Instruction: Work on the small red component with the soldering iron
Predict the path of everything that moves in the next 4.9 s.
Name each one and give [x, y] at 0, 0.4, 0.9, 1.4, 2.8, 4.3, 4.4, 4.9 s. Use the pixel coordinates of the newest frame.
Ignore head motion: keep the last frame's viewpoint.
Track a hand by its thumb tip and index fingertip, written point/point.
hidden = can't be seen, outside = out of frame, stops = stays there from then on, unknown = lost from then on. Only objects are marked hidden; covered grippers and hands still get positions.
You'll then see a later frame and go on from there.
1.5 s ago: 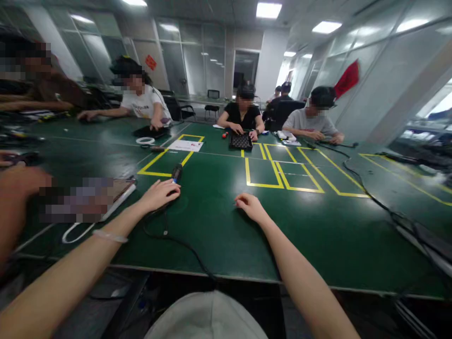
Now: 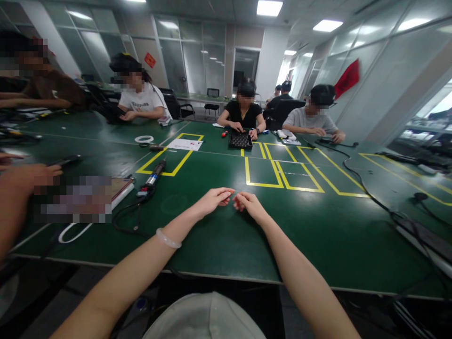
black and blue corded soldering iron: [152, 180] [152, 180] [152, 180] [152, 180] [152, 180] [224, 188] [228, 189] [229, 191]
left hand: [232, 194]/[235, 193] [231, 202]/[237, 198] [232, 203]/[230, 203] [231, 202]/[231, 202] [171, 190]/[169, 188] [228, 211]/[221, 213] [232, 212]/[225, 214] [234, 215]/[229, 215]
right hand: [236, 195]/[234, 202] [232, 201]/[233, 204] [233, 202]/[235, 200] [235, 203]/[235, 199] [233, 205]/[233, 202] [236, 203]/[236, 201] stops

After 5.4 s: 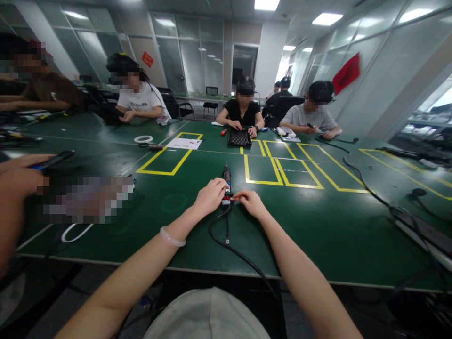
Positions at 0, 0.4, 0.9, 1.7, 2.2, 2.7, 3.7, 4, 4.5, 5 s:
black and blue corded soldering iron: [227, 186] [225, 185] [215, 184] [154, 177] [154, 176] [150, 181] stops
left hand: [224, 190]/[228, 190] [238, 201]/[236, 199] [221, 199]/[222, 200] [160, 190]/[157, 182] [158, 186]/[153, 184] [219, 193]/[222, 193] [227, 203]/[228, 202] stops
right hand: [243, 200]/[234, 199] [242, 199]/[237, 196] [241, 198]/[237, 196] [239, 198]/[235, 198] [238, 198]/[235, 199] [234, 197]/[232, 199] [232, 203]/[232, 198] stops

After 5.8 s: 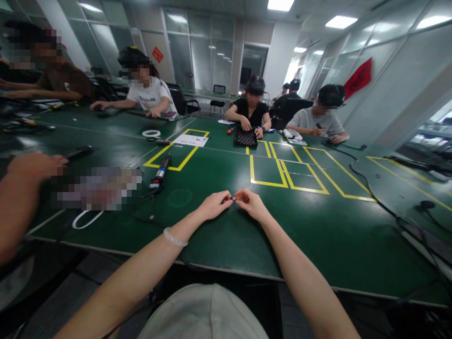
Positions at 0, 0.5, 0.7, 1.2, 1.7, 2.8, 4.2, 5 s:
black and blue corded soldering iron: [160, 174] [160, 174] [160, 174] [160, 174] [160, 174] [214, 182] [230, 186] [218, 182]
left hand: [233, 201]/[230, 204] [235, 200]/[233, 202] [236, 201]/[233, 203] [235, 202]/[234, 203] [196, 184]/[194, 184] [230, 203]/[220, 206] [233, 198]/[228, 205] [226, 196]/[228, 197]
right hand: [236, 202]/[235, 197] [236, 199]/[237, 200] [238, 195]/[238, 203] [238, 196]/[238, 202] [238, 197]/[239, 196] [240, 199]/[240, 196] [242, 199]/[236, 199] [246, 196]/[241, 194]

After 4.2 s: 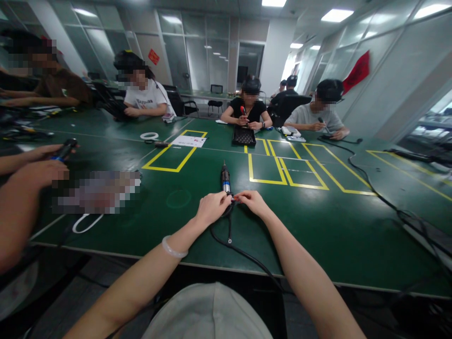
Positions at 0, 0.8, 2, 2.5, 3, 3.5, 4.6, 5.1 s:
black and blue corded soldering iron: [226, 186] [215, 182] [162, 173] [157, 176] stops
left hand: [230, 197]/[226, 204] [224, 195]/[226, 196] [170, 179]/[163, 179] [235, 200]/[236, 197] [233, 203]/[236, 195] [231, 199]/[232, 200] [231, 199]/[231, 199] [197, 186]/[195, 186]

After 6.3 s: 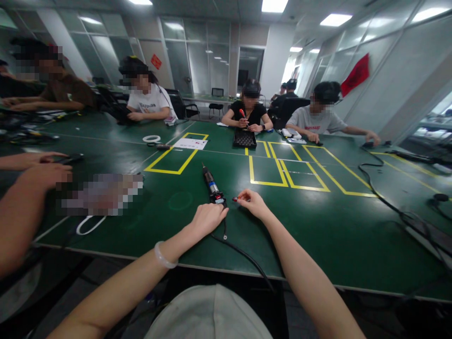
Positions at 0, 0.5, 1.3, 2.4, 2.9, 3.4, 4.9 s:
black and blue corded soldering iron: [213, 186] [226, 189] [227, 189] [183, 182] [163, 175] stops
left hand: [228, 210]/[220, 214] [235, 215]/[228, 221] [235, 214]/[226, 221] [193, 194]/[197, 188] [166, 190]/[167, 182] [165, 187]/[159, 185] [233, 202]/[233, 200]

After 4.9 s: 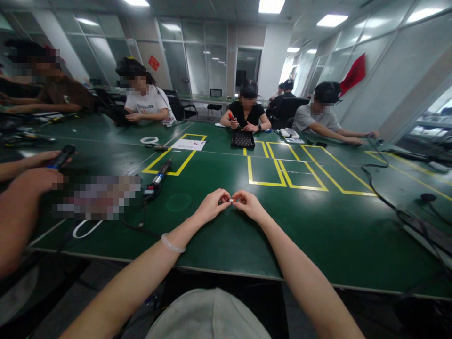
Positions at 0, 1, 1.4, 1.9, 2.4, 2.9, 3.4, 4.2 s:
black and blue corded soldering iron: [158, 179] [158, 179] [163, 180] [196, 184] [223, 189] [223, 189] [223, 189] [206, 185]
left hand: [231, 203]/[231, 201] [155, 191]/[145, 192] [169, 197]/[161, 204] [212, 203]/[204, 208] [233, 215]/[226, 218] [233, 215]/[225, 219] [234, 212]/[225, 218] [215, 199]/[217, 195]

